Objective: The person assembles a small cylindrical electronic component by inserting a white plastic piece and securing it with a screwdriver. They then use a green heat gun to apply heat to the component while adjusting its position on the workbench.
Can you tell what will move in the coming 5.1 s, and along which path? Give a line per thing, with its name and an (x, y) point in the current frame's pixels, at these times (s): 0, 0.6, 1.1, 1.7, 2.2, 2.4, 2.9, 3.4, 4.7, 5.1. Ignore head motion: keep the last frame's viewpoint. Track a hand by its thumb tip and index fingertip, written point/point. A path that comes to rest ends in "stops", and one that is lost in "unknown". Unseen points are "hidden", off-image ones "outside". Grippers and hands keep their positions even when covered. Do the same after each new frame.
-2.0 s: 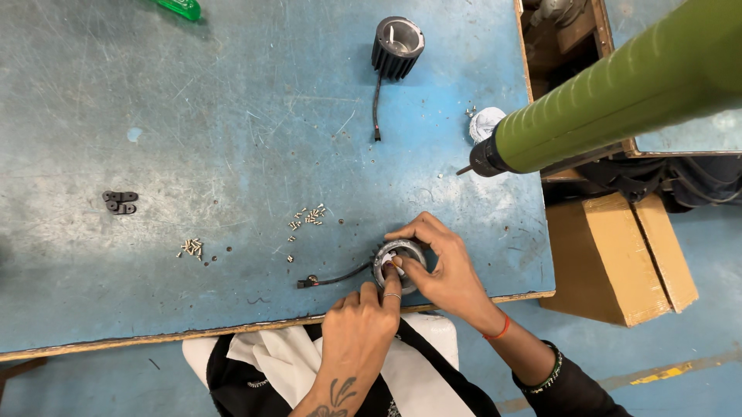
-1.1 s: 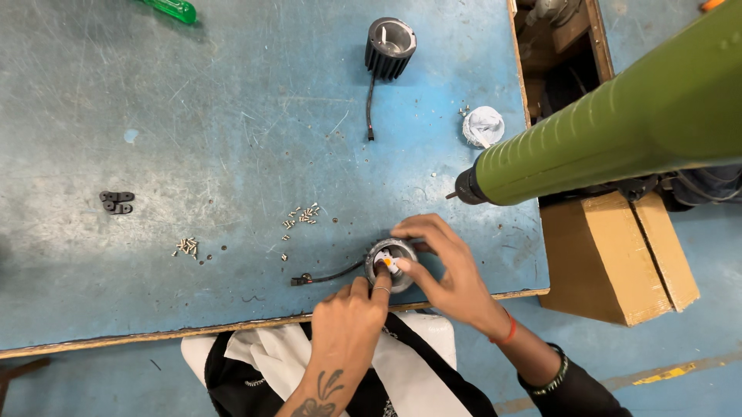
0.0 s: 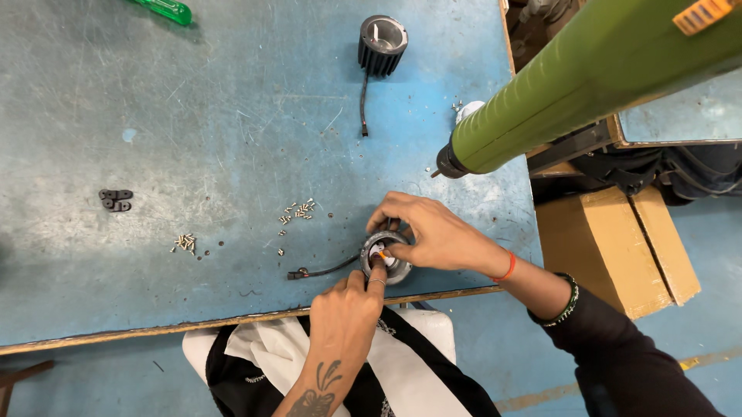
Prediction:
black finned cylindrical lamp housing with cable: (386, 257) (384, 258) (383, 258) (383, 258) (385, 258) (386, 257) (386, 258) (385, 257) (388, 240) (395, 222)
white plastic LED holder: (381, 254) (381, 255) (381, 255) (380, 253) (383, 254) (383, 254) (382, 255) (382, 253) (384, 240) (390, 226)
left hand: (361, 296)/(373, 258) (360, 299)/(373, 260) (359, 297)/(373, 261) (358, 294)/(372, 258) (363, 295)/(372, 258) (363, 295)/(373, 259) (363, 296)/(373, 259) (364, 296)/(373, 258) (369, 273)/(375, 249) (379, 254)/(380, 255)
right hand: (389, 253)/(372, 229) (390, 251)/(376, 236) (393, 251)/(377, 236) (398, 252)/(390, 233) (397, 290)/(392, 252) (397, 288)/(392, 253) (399, 286)/(392, 254) (391, 297)/(389, 256) (327, 197)/(315, 191) (326, 190)/(319, 180)

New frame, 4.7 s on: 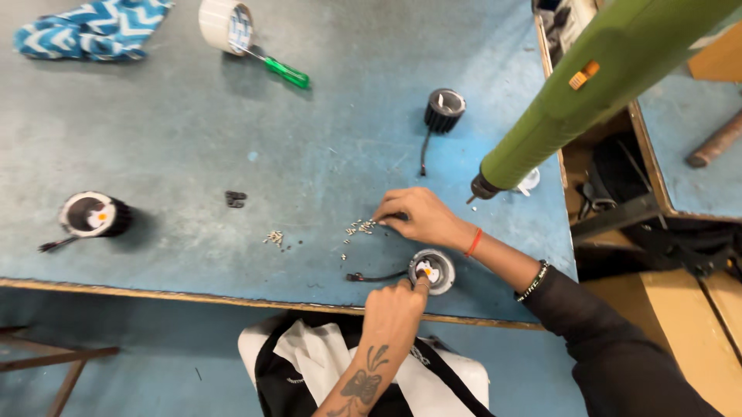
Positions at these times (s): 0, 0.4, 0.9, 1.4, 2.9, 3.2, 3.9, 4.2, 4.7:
black finned cylindrical lamp housing with cable: (431, 271) (437, 259) (438, 252) (425, 267) stops
green electric screwdriver: (586, 87) (586, 87) (586, 87) (586, 87) (586, 87) (556, 79) (591, 99) (652, 152) (572, 208)
white plastic LED holder: (428, 271) (433, 260) (432, 253) (422, 266) stops
left hand: (411, 299)/(419, 278) (422, 283)/(423, 283) (425, 278)/(421, 274) (401, 294)/(410, 270) (402, 295)/(413, 271) (403, 295)/(413, 270) (404, 298)/(416, 274) stops
right hand: (385, 223)/(376, 217) (383, 220)/(379, 211) (444, 198)/(437, 191) (467, 228)/(464, 219) (445, 216)/(451, 207) (458, 228)/(458, 216) (555, 154)/(591, 82) (627, 189)/(585, 122) (537, 237)/(503, 191)

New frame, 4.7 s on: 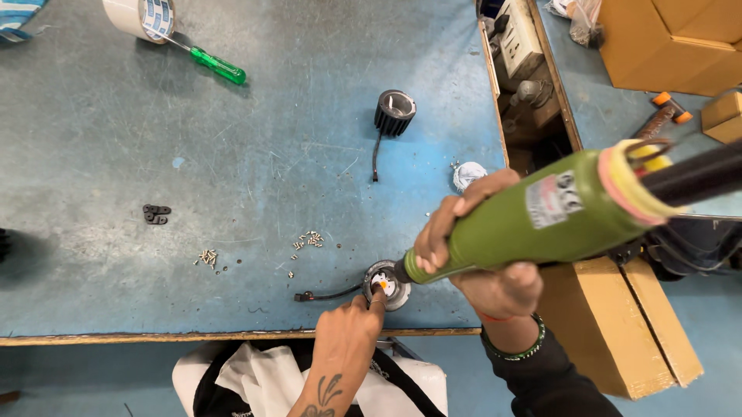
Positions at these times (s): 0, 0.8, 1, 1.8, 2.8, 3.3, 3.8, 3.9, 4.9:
green electric screwdriver: (533, 220) (479, 241) (467, 244) (521, 245) (576, 231) (508, 235) hidden hidden (560, 378)
left hand: (364, 321)/(375, 287) (364, 318)/(374, 287) (366, 318)/(375, 288) (370, 313)/(375, 286) (284, 260)/(285, 250) (295, 241)/(288, 240) (290, 229)/(289, 224) (290, 233)/(284, 222) (384, 358)/(374, 351)
right hand: (511, 268)/(468, 210) (459, 274)/(434, 216) (450, 279)/(429, 219) (481, 278)/(441, 222) (596, 245)/(526, 192) (520, 188)/(499, 177) unknown

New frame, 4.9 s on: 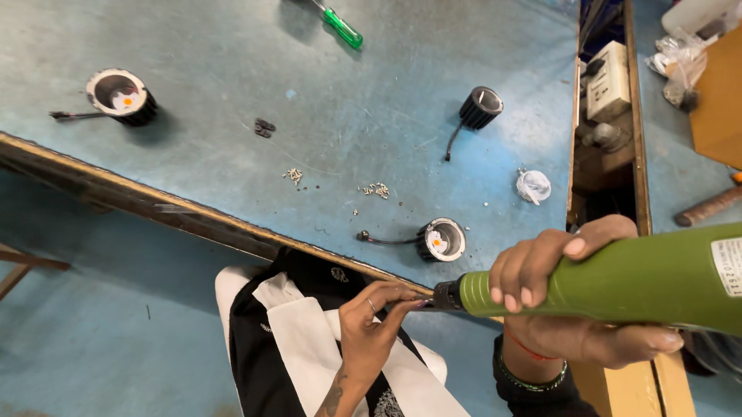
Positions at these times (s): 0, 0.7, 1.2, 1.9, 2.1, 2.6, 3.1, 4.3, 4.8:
black finned cylindrical lamp housing with cable: (442, 240) (442, 240) (442, 240) (451, 253) (448, 253) (447, 251) (445, 259) (448, 247) (445, 248)
green electric screwdriver: (609, 284) (614, 288) (653, 291) (652, 245) (643, 246) (641, 256) (631, 237) (628, 231) (641, 233)
white plastic LED holder: (437, 242) (437, 242) (437, 242) (447, 254) (442, 253) (446, 253) (445, 260) (446, 247) (443, 249)
left hand: (416, 302)/(409, 293) (416, 305)/(414, 296) (426, 295)/(407, 234) (458, 281)/(441, 218) (465, 276)/(436, 230) (433, 278)/(444, 243) (450, 284)/(440, 253) (448, 275)/(443, 234) (424, 244)/(421, 237)
right hand: (687, 351)/(576, 260) (693, 359)/(580, 267) outside/(633, 269) (698, 266)/(675, 220) (719, 285)/(655, 220) (737, 320)/(632, 237) (680, 287)/(599, 216) (670, 272)/(589, 211) (720, 286)/(624, 211)

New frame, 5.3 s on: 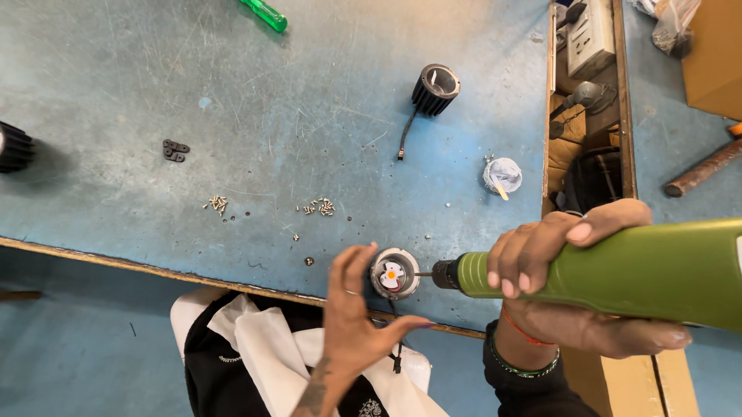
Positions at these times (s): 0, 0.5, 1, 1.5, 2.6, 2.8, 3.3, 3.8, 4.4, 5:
black finned cylindrical lamp housing with cable: (394, 273) (401, 274) (407, 279) stops
green electric screwdriver: (609, 272) (618, 274) (604, 258) (570, 255) (546, 249) (541, 247) (547, 249) (545, 246) (596, 246) (555, 253)
white plastic LED holder: (392, 275) (396, 273) (403, 279) (407, 283) (404, 280) stops
left hand: (415, 305)/(368, 242) (412, 314)/(404, 242) (414, 307)/(404, 259) (395, 304)/(394, 275) (394, 301)/(396, 277) (393, 302)/(396, 279) (392, 307)/(396, 283) stops
right hand: (689, 345)/(583, 241) (688, 348)/(580, 247) (612, 319)/(538, 233) (543, 303)/(498, 231) (524, 308)/(484, 219) (522, 303)/(479, 219) (532, 312)/(489, 222) (521, 302)/(489, 225) (565, 311)/(524, 223) (531, 309)/(497, 232)

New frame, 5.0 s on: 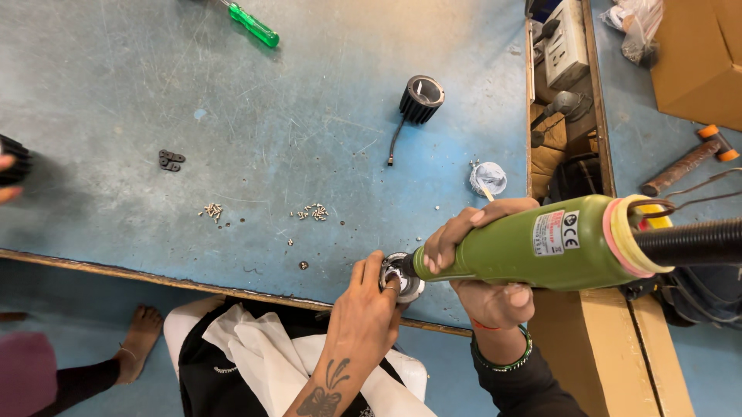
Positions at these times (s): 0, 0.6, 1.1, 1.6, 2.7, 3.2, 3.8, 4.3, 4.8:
black finned cylindrical lamp housing with cable: (400, 278) (400, 277) (403, 274) (403, 250) (403, 282) (402, 281) (400, 282) (406, 280) (407, 279)
green electric screwdriver: (539, 244) (533, 254) (590, 237) hidden (501, 98) stops
white plastic LED holder: (395, 279) (395, 277) (397, 276) (397, 258) (401, 279) (401, 276) (403, 279) stops
left hand: (389, 307)/(391, 281) (390, 307)/(391, 282) (399, 302)/(396, 279) (388, 263)/(386, 237) (394, 305)/(388, 260) (392, 304)/(400, 269) (389, 307)/(397, 275) (395, 308)/(396, 278) (387, 308)/(399, 276)
right hand: (517, 290)/(483, 222) (511, 297)/(477, 227) (571, 281)/(537, 217) (399, 241)/(405, 214) (411, 284)/(396, 252) (409, 285)/(396, 256) (409, 285)/(397, 259) (423, 275)/(406, 249) (417, 315)/(422, 272)

